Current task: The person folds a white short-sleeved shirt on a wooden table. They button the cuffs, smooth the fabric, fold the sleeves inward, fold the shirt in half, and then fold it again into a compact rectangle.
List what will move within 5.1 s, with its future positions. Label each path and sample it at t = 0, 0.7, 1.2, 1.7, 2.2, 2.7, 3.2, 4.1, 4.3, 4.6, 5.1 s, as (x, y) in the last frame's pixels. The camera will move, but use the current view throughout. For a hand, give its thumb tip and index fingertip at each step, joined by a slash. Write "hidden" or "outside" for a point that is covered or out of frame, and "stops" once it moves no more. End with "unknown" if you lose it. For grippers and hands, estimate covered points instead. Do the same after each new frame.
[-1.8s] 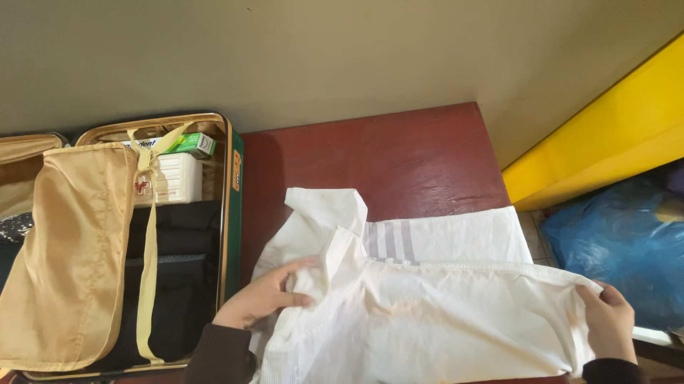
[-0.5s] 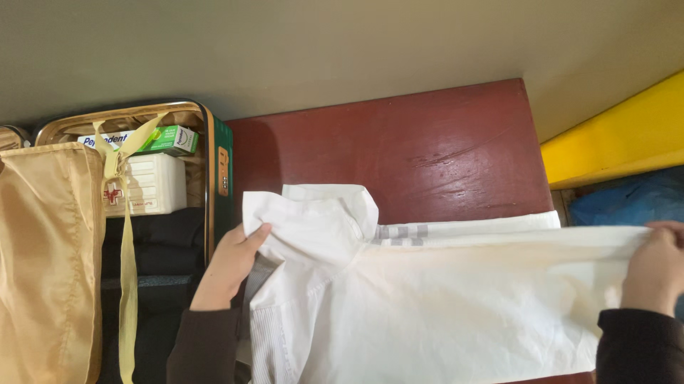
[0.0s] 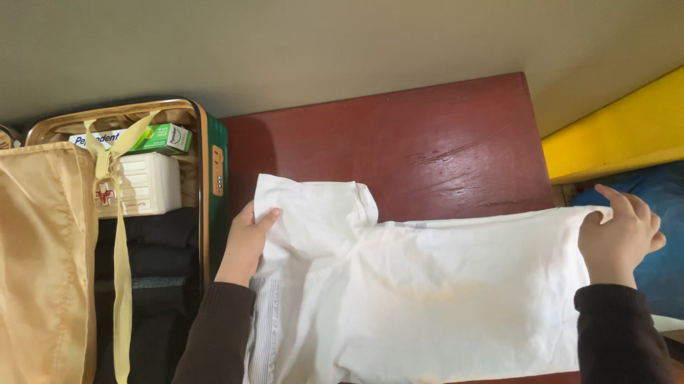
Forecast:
white short-sleeved shirt: (422, 290) (409, 283) (409, 283) (409, 283) (419, 281) (435, 287) (426, 309) (415, 309) (415, 310) (417, 306) (420, 303)
left hand: (278, 208)/(278, 198) (356, 267)/(342, 229) (381, 294)/(377, 256) (369, 338)/(363, 291) (299, 359)/(327, 333) outside/(335, 352) (318, 362)/(304, 313) (311, 228)/(311, 223) (328, 242)/(327, 230) (315, 214)/(321, 197) (325, 196)/(329, 177)
right hand: (604, 220)/(603, 196) (452, 261)/(463, 232) (559, 247)/(576, 231) (589, 296)/(606, 283) (628, 324)/(652, 304) (638, 345)/(667, 329) (468, 329)/(503, 289) (389, 238)/(401, 228) (388, 268)/(402, 257) (405, 235)/(413, 228) (404, 221)/(409, 207)

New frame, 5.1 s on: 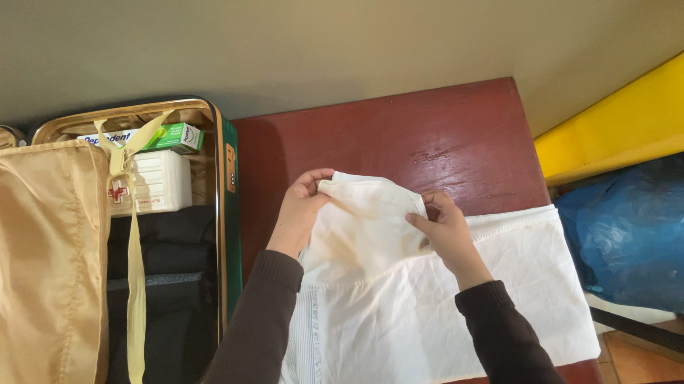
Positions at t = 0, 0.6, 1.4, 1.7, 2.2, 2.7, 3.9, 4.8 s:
white short-sleeved shirt: (427, 297) (430, 298) (442, 328) (447, 338) (434, 315) (430, 313) (444, 298) (441, 300)
left hand: (332, 194)/(334, 176) (335, 210)/(333, 197) (325, 251)/(317, 250) (346, 267)/(349, 255) (318, 264)/(300, 248) (290, 260)/(292, 256) (322, 361)/(302, 339) (314, 309)/(293, 303)
right hand: (410, 216)/(414, 203) (417, 231)/(413, 200) (443, 267)/(461, 254) (407, 296)/(426, 248) (390, 227)/(399, 215) outside/(365, 376) (417, 359)/(438, 302) outside/(431, 319)

